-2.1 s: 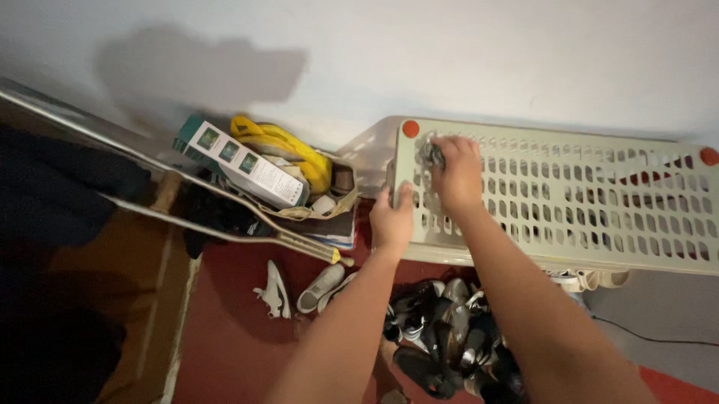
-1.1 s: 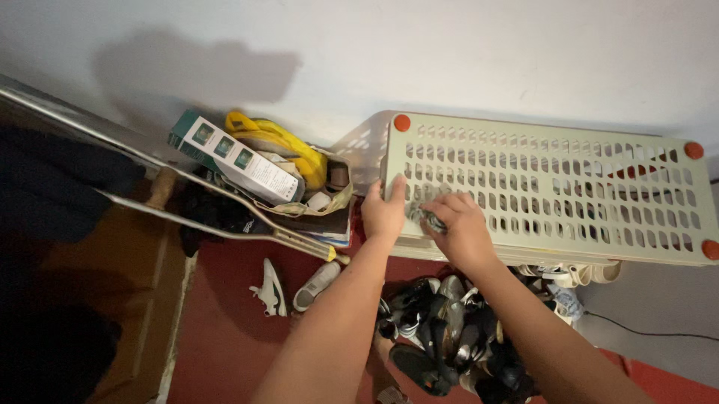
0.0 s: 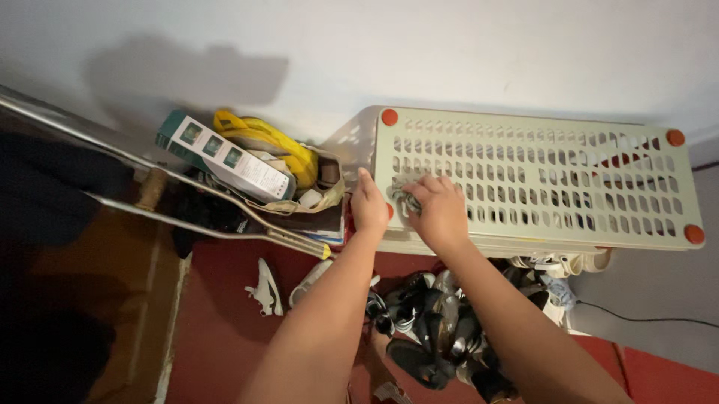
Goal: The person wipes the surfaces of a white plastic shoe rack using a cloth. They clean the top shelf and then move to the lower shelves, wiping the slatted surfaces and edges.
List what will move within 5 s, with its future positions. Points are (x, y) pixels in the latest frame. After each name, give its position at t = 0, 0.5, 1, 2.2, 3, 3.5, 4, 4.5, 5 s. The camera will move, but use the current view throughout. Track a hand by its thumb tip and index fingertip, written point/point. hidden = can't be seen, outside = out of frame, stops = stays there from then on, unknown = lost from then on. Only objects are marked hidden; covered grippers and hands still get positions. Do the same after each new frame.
green patterned cloth: (407, 198) (403, 220) (390, 152) (365, 144) (368, 140) (409, 144) (410, 102) (422, 101) (547, 122)
left hand: (363, 171)/(373, 176) (365, 174)/(373, 177) (381, 175)/(384, 177) (385, 174)/(381, 175) (386, 174)/(375, 173) (386, 171)/(379, 176) (398, 173)/(368, 144) (411, 157)/(395, 130) (414, 159)/(396, 133)
right hand: (412, 212)/(406, 190) (411, 229)/(400, 205) (391, 156)/(390, 139) (374, 153)/(365, 138) (377, 148)/(368, 136) (414, 152)/(402, 129) (398, 126)/(394, 109) (417, 120)/(415, 109) (547, 132)/(542, 122)

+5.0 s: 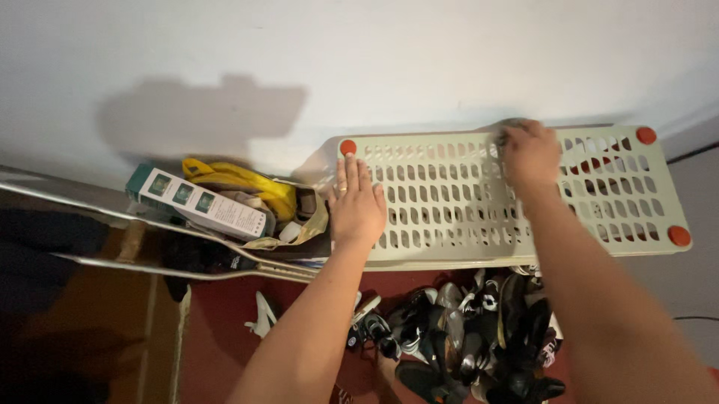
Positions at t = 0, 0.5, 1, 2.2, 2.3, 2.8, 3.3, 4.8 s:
green patterned cloth: (511, 129) (545, 131) (426, 141) (467, 161) (490, 164) (502, 183) (389, 195) (461, 188)
left hand: (378, 185)/(358, 161) (373, 184)/(360, 161) (374, 187)/(361, 162) (378, 181)/(359, 156) (377, 180)/(360, 156) (376, 179)/(361, 154) (372, 184)/(366, 164) (354, 176)/(364, 171)
right hand: (512, 139)/(506, 130) (540, 144)/(544, 130) (420, 159)/(415, 143) (470, 181)/(466, 167) (494, 178)/(491, 166) (503, 187)/(508, 175) (385, 205)/(398, 186) (467, 198)/(471, 192)

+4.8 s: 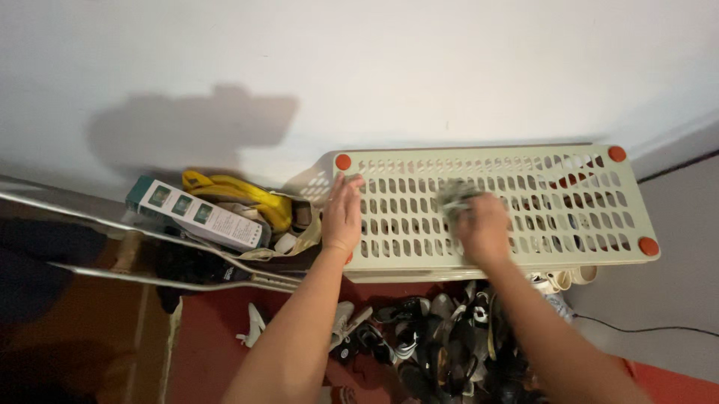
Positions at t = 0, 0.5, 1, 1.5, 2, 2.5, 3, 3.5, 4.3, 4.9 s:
green patterned cloth: (456, 199) (365, 200) (406, 216) (519, 213) (417, 213) (382, 234) (475, 217) (506, 211) (547, 210) (645, 212)
left hand: (355, 187)/(364, 182) (352, 192)/(361, 185) (371, 198)/(372, 187) (375, 199)/(378, 190) (376, 196)/(378, 189) (371, 189)/(377, 184) (381, 197)/(379, 185) (444, 216)/(430, 181) (463, 228)/(452, 201) (465, 228)/(453, 200)
right hand: (462, 209)/(466, 203) (352, 237)/(352, 215) (410, 233)/(407, 214) (524, 228)/(533, 214) (418, 228)/(419, 214) (377, 255)/(377, 236) (477, 232)/(484, 219) (496, 226)/(502, 207) (541, 228)/(541, 210) (646, 226)/(657, 209)

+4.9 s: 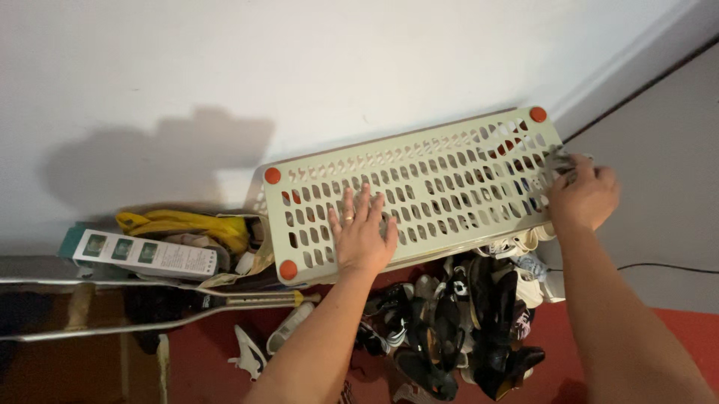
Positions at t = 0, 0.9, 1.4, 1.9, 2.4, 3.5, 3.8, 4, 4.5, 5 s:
green patterned cloth: (564, 165) (388, 187) (435, 167) (564, 168) (571, 180) (485, 119) (413, 139) (395, 153) (408, 158) (524, 154)
right hand: (568, 178)/(574, 160) (385, 226)/(379, 195) (434, 188)/(427, 181) (570, 169)/(574, 157) (560, 193)/(586, 179) (478, 133)/(481, 114) (405, 157)/(401, 135) (375, 173)/(367, 149) (409, 180)/(402, 161) (526, 169)/(529, 146)

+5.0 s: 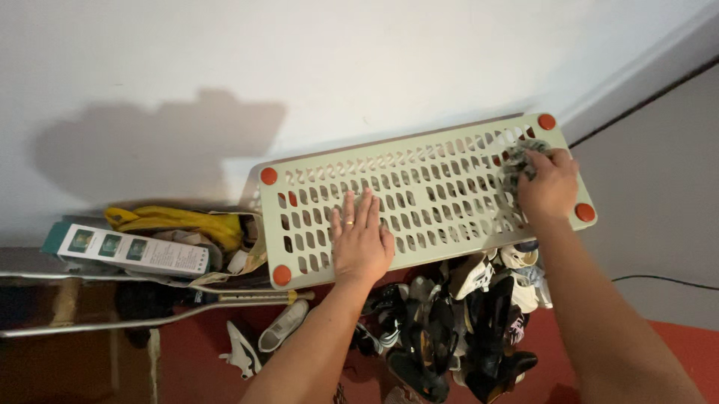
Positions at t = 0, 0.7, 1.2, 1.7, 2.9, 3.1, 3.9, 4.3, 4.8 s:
green patterned cloth: (525, 162) (560, 197) (571, 205) (544, 247) hidden hidden (561, 229) (534, 238) (524, 243)
left hand: (382, 228)/(372, 197) (380, 229)/(371, 197) (381, 227)/(371, 197) (383, 228)/(372, 196) (398, 227)/(385, 195) (411, 223)/(395, 191) (532, 240)/(539, 205) stops
right hand: (526, 177)/(530, 154) (569, 200)/(581, 191) (589, 213)/(596, 214) (551, 241)/(576, 224) (531, 215)/(539, 207) (527, 219)/(540, 210) (533, 219)/(543, 207) (510, 229)/(525, 216) (499, 228)/(527, 229)

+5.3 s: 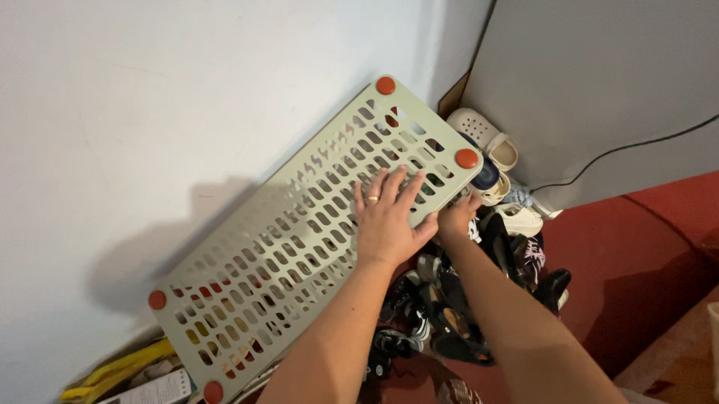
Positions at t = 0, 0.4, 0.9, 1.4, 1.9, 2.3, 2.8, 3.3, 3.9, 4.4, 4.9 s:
green patterned cloth: (463, 198) (474, 185) (497, 128) (410, 64) (413, 68) (418, 71) (423, 75) (429, 78) (461, 133) (430, 190) (305, 270)
left hand: (431, 217)/(420, 175) (431, 219)/(420, 177) (432, 222)/(423, 180) (440, 216)/(426, 173) (435, 211)/(422, 169) (434, 201)/(421, 162) (432, 204)/(423, 163) (433, 209)/(421, 167) (440, 220)/(419, 182) (423, 254)/(409, 189) (213, 341)/(195, 332)
right hand: (438, 198)/(461, 183) (461, 191)/(462, 167) (495, 125)/(497, 101) (419, 78)/(407, 83) (408, 103)/(398, 90) (409, 105)/(403, 106) (415, 104)/(411, 101) (419, 98)/(414, 82) (471, 154)/(462, 125) (419, 238)/(415, 204) (310, 312)/(299, 291)

